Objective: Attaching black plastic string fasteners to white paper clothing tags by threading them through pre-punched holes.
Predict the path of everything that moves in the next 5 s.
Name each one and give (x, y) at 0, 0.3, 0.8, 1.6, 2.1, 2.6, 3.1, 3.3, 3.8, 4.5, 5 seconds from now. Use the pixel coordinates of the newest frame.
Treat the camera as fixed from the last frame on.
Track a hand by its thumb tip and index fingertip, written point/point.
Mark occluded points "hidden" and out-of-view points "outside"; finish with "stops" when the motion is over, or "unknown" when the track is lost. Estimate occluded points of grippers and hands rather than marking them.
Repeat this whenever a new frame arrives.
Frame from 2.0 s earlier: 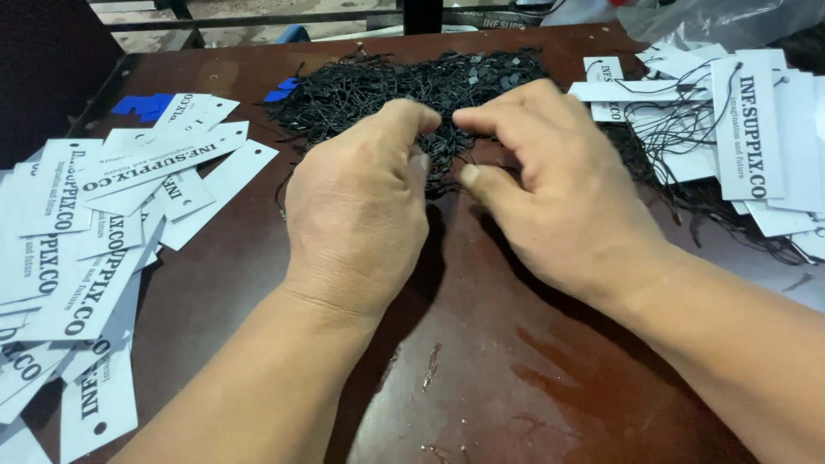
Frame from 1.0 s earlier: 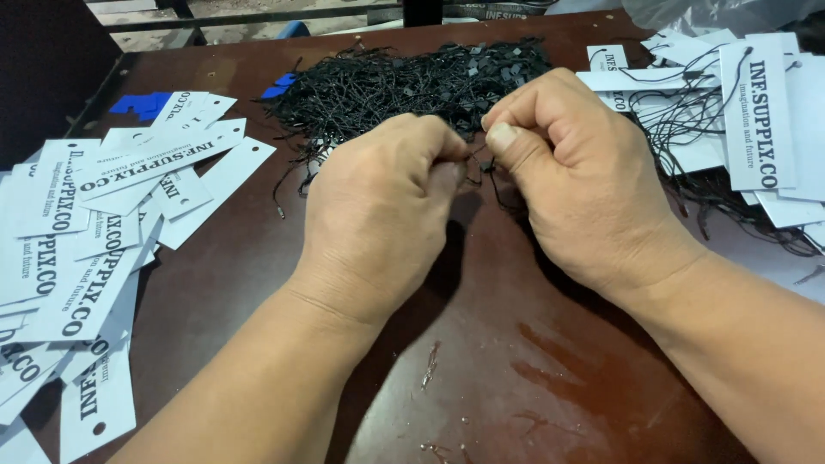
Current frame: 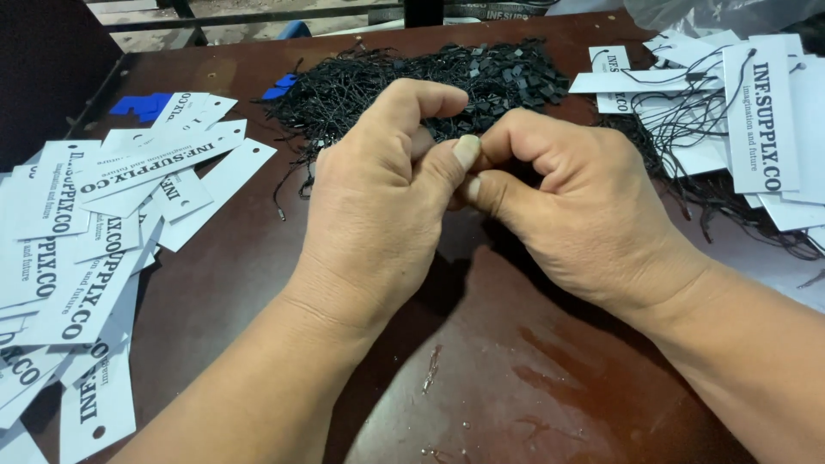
white paper clothing tag: (161, 159) (161, 159) (203, 149) (271, 143) (463, 207) (455, 212) (474, 245) (474, 241) (479, 247) (539, 246) (519, 255)
black string fastener: (464, 193) (477, 187) (478, 188) (477, 187) (485, 150) (471, 161) (472, 163) (469, 161) hidden hidden hidden
left hand: (464, 147)/(463, 112) (350, 96)/(337, 87) (187, 152)/(148, 154) (282, 167)/(243, 115) (452, 212)/(474, 158) (455, 215)/(485, 173) (472, 177)/(491, 174) (472, 177)/(487, 170) (459, 170)/(481, 180) (452, 179)/(455, 196) (465, 192)/(466, 184)
right hand: (462, 180)/(466, 185) (481, 157)/(480, 181) (485, 159)/(484, 182) (484, 161)/(483, 180) (494, 150)/(491, 160) (472, 163)/(483, 174) (480, 161)/(484, 172) (479, 168)/(483, 171) (469, 163)/(479, 176) (462, 177)/(452, 197) (467, 168)/(466, 177)

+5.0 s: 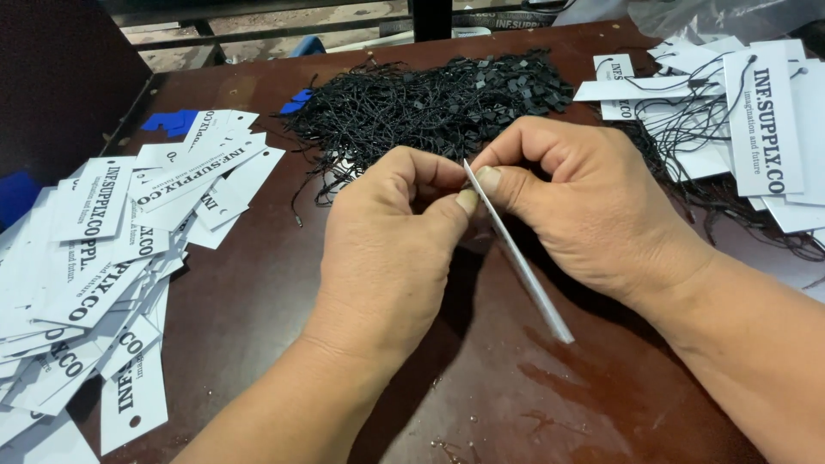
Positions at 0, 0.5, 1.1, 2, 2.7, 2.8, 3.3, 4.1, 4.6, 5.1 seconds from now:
white paper clothing tag: (518, 254) (548, 231) (521, 185) (583, 130) (580, 129) (602, 121) (657, 124) (766, 130) stops
black string fastener: hidden hidden (476, 125) (576, 115) (573, 110) (601, 99) (651, 103) (747, 111) stops
black string fastener: hidden hidden hidden hidden hidden hidden hidden (445, 201) (475, 204) (584, 154)
left hand: (470, 197)/(471, 189) (453, 181)/(448, 205) (387, 160)/(381, 163) (481, 228)/(472, 247) (460, 218)/(455, 230) (450, 207)/(447, 210) (341, 180)/(332, 149) (412, 200)/(429, 195) (473, 203)/(441, 214) (401, 176)/(408, 186)
right hand: (473, 174)/(471, 183) (475, 171)/(465, 187) (520, 145)/(515, 159) (613, 98)/(619, 106) (615, 98)/(623, 101) (648, 88)/(662, 89) (743, 43)/(750, 2) (452, 217)/(458, 215) (494, 167)/(499, 188) (623, 103)/(626, 78)

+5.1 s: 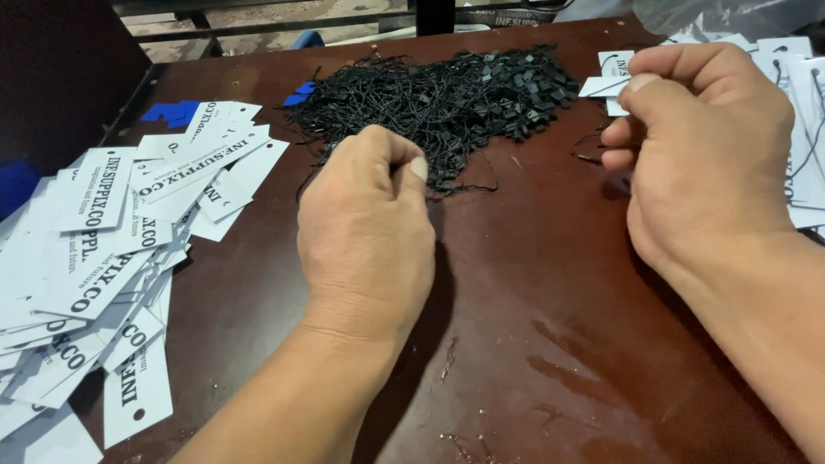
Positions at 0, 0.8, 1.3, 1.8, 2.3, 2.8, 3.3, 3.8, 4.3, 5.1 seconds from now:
white paper clothing tag: (202, 162) (202, 162) (202, 162) (202, 162) (202, 162) (202, 162) (202, 162) (208, 159) (214, 155) (264, 147)
black string fastener: (593, 148) (587, 144) (475, 230) (477, 237) (475, 205) (475, 221) (486, 201) (469, 184) (469, 184) (480, 181)
left hand: (409, 167)/(417, 178) (427, 170)/(428, 181) (484, 190)/(455, 155) (481, 196)/(455, 166) (459, 197)/(459, 192) (475, 187)/(474, 167) (474, 195)/(484, 179) (269, 109)/(231, 101) (235, 149)/(183, 146) (243, 130)/(275, 118)
right hand: (633, 96)/(638, 71) (617, 130)/(585, 109) (475, 216)/(465, 214) (474, 215)/(454, 204) (491, 191)/(489, 215) (471, 219)/(477, 216) (484, 214)/(486, 230) (497, 188)/(500, 207) (503, 185)/(505, 205) (510, 171)/(509, 192)

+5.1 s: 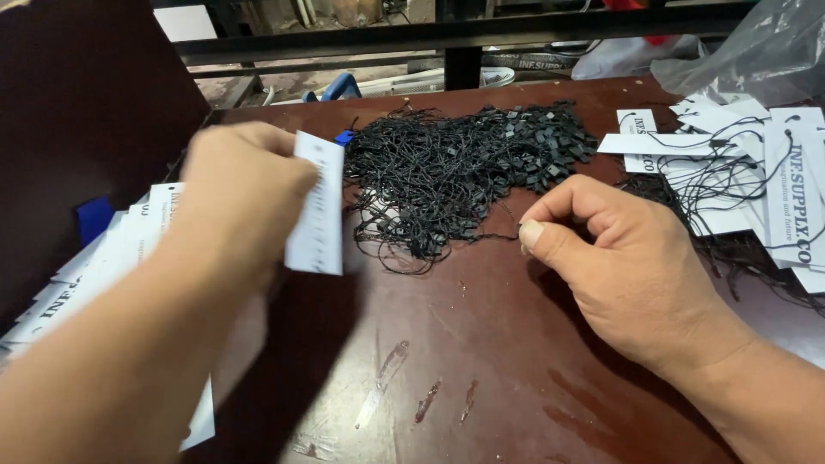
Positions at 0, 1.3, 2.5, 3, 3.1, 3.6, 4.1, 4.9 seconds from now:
white paper clothing tag: (316, 204) (521, 307) (554, 265) (563, 251) (575, 238) (608, 208) (670, 201) (802, 185)
black string fastener: (503, 237) hidden (514, 211) (539, 211) (554, 194) (608, 162) (665, 161) (783, 160)
left hand: (296, 185)/(323, 175) (507, 232)/(521, 240) (419, 198)/(415, 206) (511, 265)/(496, 261) (498, 253)/(484, 271) (480, 250)/(481, 272) (386, 196)/(390, 184) (427, 224)/(441, 215)
right hand: (531, 229)/(529, 249) (520, 232)/(530, 253) (543, 212)/(542, 238) (565, 198)/(561, 216) (582, 187)/(581, 208) (641, 164)/(645, 165) (749, 115)/(772, 58) (506, 238)/(490, 224)

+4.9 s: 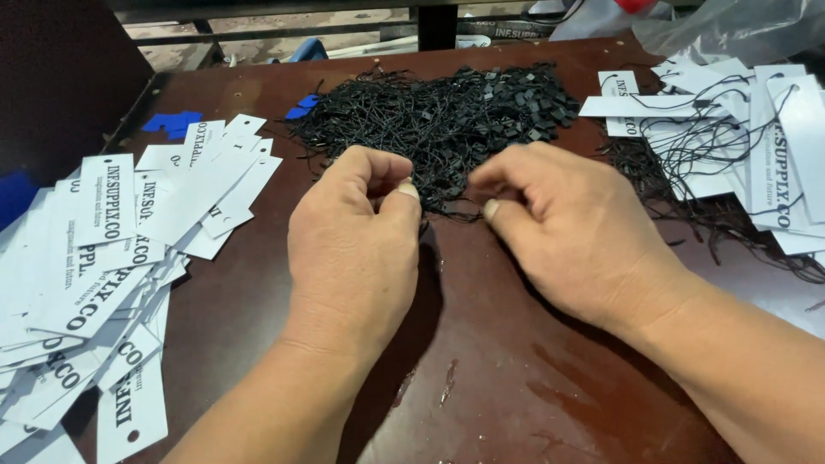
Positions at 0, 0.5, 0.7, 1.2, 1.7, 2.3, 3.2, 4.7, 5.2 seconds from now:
white paper clothing tag: (202, 189) (202, 189) (202, 189) (202, 189) (202, 189) (202, 189) (202, 189) (202, 189) (225, 165)
black string fastener: hidden hidden hidden (455, 223) (450, 219) (480, 213) (477, 201) (471, 219) (470, 214)
left hand: (400, 193)/(415, 183) (405, 194)/(420, 186) (406, 196)/(420, 187) (400, 205)/(429, 193) (400, 205)/(429, 192) (477, 226)/(493, 179) (439, 194)/(438, 201) (445, 198)/(458, 167) (219, 186)/(161, 175)
right hand: (487, 207)/(469, 192) (483, 211)/(464, 196) (470, 229)/(452, 218) (501, 221)/(476, 221) (465, 238)/(467, 235) (497, 195)/(510, 209) (495, 207)/(486, 147) (477, 218)/(489, 228) (495, 204)/(500, 228)

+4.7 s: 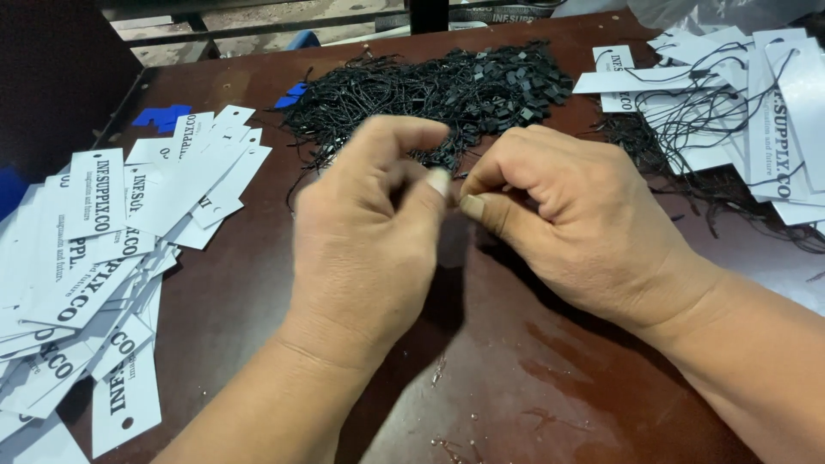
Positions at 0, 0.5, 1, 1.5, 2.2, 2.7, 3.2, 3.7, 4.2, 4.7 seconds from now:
white paper clothing tag: (195, 178) (212, 153) (230, 109) (495, 179) (551, 202) (563, 219) (552, 229) (561, 163) (596, 133) (640, 155)
black string fastener: (456, 196) (457, 192) (462, 188) (514, 188) hidden hidden hidden (489, 104) (587, 110) (604, 127)
left hand: (429, 175)/(442, 143) (208, 175)/(150, 166) (212, 135)/(216, 113) (499, 215)/(518, 157) (489, 153)/(500, 161) (485, 161)/(490, 171) (480, 153)/(476, 174) (385, 110)/(400, 112) (470, 179)/(449, 197) (490, 212)/(476, 224)
right hand: (462, 194)/(475, 205) (482, 181)/(488, 205) (496, 169)/(492, 188) (521, 144)/(521, 158) (504, 146)/(503, 173) (499, 155)/(495, 182) (502, 165)/(492, 180) (565, 110)/(567, 133) (623, 86)/(636, 98) (670, 100)/(669, 109)

